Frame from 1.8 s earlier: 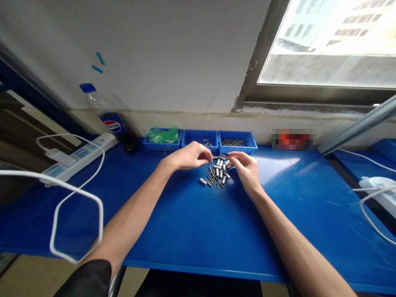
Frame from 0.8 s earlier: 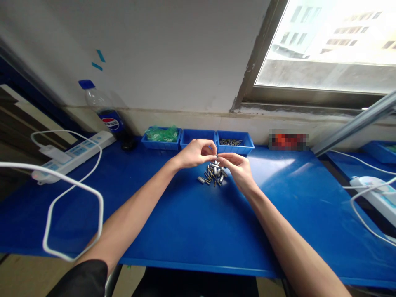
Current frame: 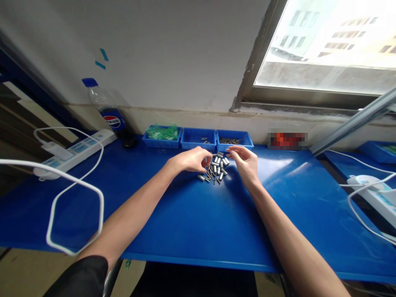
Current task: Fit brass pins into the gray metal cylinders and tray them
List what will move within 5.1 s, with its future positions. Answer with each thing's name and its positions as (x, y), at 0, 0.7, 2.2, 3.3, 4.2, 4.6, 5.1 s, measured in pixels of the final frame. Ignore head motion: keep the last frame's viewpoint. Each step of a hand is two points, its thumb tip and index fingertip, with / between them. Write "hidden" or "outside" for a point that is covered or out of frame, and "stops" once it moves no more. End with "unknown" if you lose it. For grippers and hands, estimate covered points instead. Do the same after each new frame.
left hand: (204, 173)/(207, 169) (204, 168)/(209, 168) (211, 160)/(213, 161) (211, 166)/(210, 165) (203, 164)/(208, 163) (203, 161)/(209, 160) (212, 160)/(212, 156)
right hand: (230, 150)/(229, 149) (229, 152)/(227, 151) (216, 159)/(216, 158) (228, 150)/(228, 146) (227, 152)/(227, 148) (224, 153)/(224, 149) (218, 158)/(217, 156)

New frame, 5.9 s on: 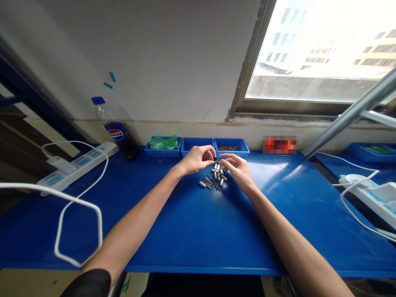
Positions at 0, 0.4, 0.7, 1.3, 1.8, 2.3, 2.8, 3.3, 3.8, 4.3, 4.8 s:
small bunch of brass pins: hidden hidden hidden hidden hidden hidden (210, 178) (205, 171) (205, 168) (207, 163) (221, 146)
left hand: (214, 163)/(214, 159) (214, 165)/(213, 161) (207, 179)/(210, 177) (206, 170)/(206, 171) (209, 167)/(208, 168) (209, 188)/(211, 179) (206, 179)/(207, 175) (201, 171)/(204, 169) (199, 168)/(205, 163) (207, 168)/(207, 160) (196, 171)/(201, 168)
right hand: (221, 160)/(220, 157) (221, 160)/(219, 161) (227, 156)/(228, 146) (222, 160)/(221, 156) (217, 166)/(216, 164) (218, 189)/(216, 180) (214, 185)/(211, 186) (207, 175)/(204, 179) (210, 174)/(205, 172) (209, 168)/(208, 165) (223, 156)/(225, 149)

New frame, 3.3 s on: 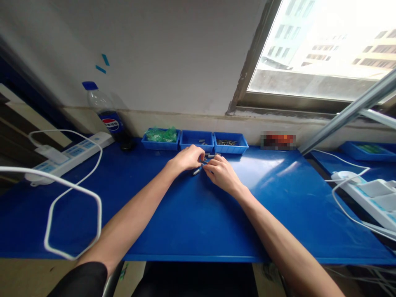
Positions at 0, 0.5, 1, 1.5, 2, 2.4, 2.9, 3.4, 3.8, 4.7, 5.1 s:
small bunch of brass pins: (204, 164) (204, 162) (206, 157) (221, 140) hidden hidden hidden hidden hidden hidden hidden
left hand: (199, 164)/(202, 162) (198, 161)/(204, 156) (206, 161)/(207, 154) (195, 164)/(200, 161) (192, 164)/(200, 163) (206, 158)/(209, 156) (204, 161)/(206, 158) (197, 159)/(202, 162) (196, 159)/(202, 161) (207, 159)/(207, 158) (205, 160)/(207, 159)
right hand: (205, 169)/(203, 172) (209, 168)/(204, 165) (208, 161)/(207, 158) (223, 150)/(225, 143) (219, 154)/(220, 149) (215, 157)/(214, 153) (217, 155)/(216, 154) (221, 153)/(223, 144) (221, 153)/(222, 146) (214, 158)/(213, 156) (214, 158)/(214, 155)

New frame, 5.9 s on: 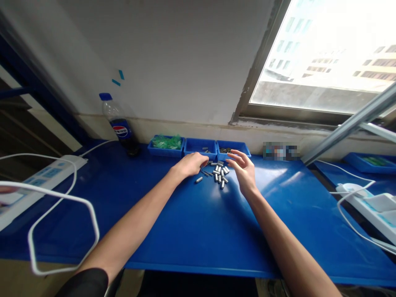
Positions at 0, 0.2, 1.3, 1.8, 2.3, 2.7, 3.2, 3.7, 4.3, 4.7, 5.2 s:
left hand: (198, 168)/(204, 169) (201, 167)/(206, 169) (212, 161)/(215, 160) (204, 165)/(210, 166) (214, 164)/(218, 161) (222, 166)/(216, 164) (202, 173)/(205, 172) (201, 172)/(207, 172) (213, 169)/(214, 161) (210, 169)/(212, 166) (207, 175)/(213, 174)
right hand: (229, 160)/(232, 152) (227, 161)/(229, 154) (221, 165)/(221, 165) (228, 161)/(230, 153) (221, 165)/(222, 162) (221, 166)/(219, 163) (226, 161)/(229, 150) (225, 163)/(225, 157) (218, 169)/(217, 164) (218, 169)/(217, 168) (219, 168)/(219, 168)

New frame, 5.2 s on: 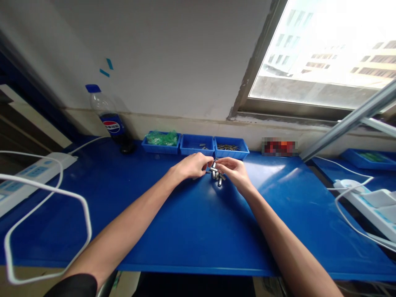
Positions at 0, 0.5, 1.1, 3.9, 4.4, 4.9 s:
left hand: (204, 171)/(209, 170) (209, 165)/(216, 162) (215, 166)/(213, 164) (205, 162)/(205, 160) (196, 160)/(197, 158) (186, 165)/(190, 162)

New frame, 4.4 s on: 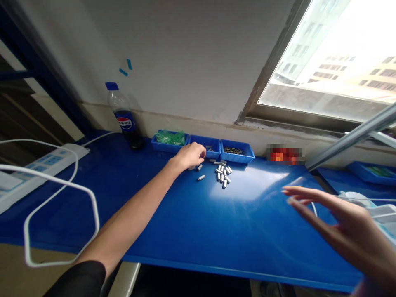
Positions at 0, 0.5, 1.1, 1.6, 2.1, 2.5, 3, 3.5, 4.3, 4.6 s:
gray metal cylinder: (200, 167) (200, 167) (202, 167) (211, 159) (211, 160) hidden hidden hidden hidden hidden
gray metal cylinder: hidden (192, 170) (192, 170) (192, 170) (192, 170) (192, 171) (198, 165) (210, 159) stops
left hand: (202, 161)/(204, 159) (192, 165)/(196, 162) (199, 169)/(202, 167) (211, 160)/(207, 156) (212, 163)/(208, 158) (192, 175)/(195, 167) (198, 168)/(198, 166) (210, 163)/(208, 160) (206, 159)/(208, 158) (213, 158)/(210, 155)

